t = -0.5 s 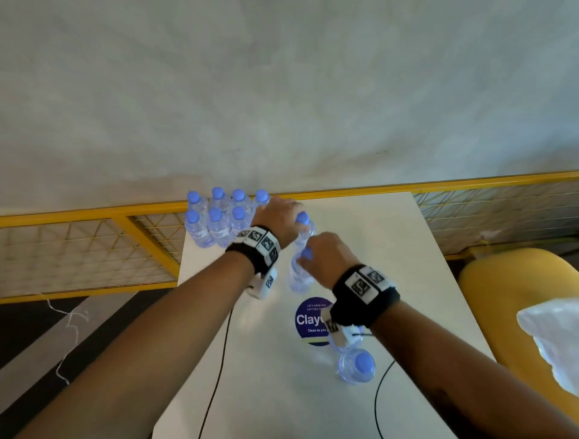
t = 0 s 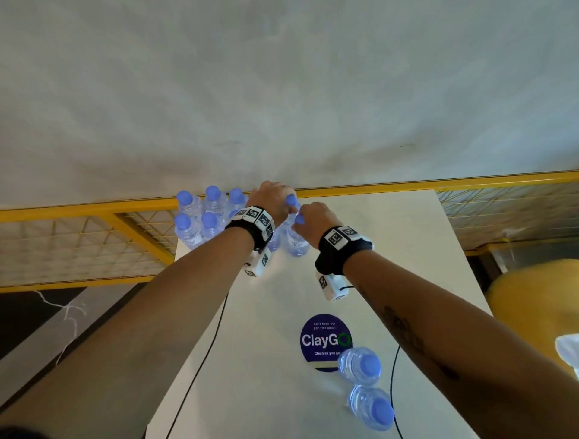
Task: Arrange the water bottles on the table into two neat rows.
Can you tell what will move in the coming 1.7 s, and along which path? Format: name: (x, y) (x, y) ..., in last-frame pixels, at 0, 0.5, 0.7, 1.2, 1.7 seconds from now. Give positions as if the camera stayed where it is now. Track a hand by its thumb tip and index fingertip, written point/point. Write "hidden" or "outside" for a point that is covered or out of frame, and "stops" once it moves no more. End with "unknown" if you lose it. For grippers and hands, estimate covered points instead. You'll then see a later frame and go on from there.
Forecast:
left hand: (294, 211)/(291, 206) (288, 206)/(289, 207) (287, 206)/(288, 210) (302, 241)/(301, 231) (385, 388)/(380, 361)
right hand: (295, 224)/(303, 225) (292, 221)/(292, 214) (287, 222)/(291, 218) (325, 285)/(331, 264) outside/(381, 406)

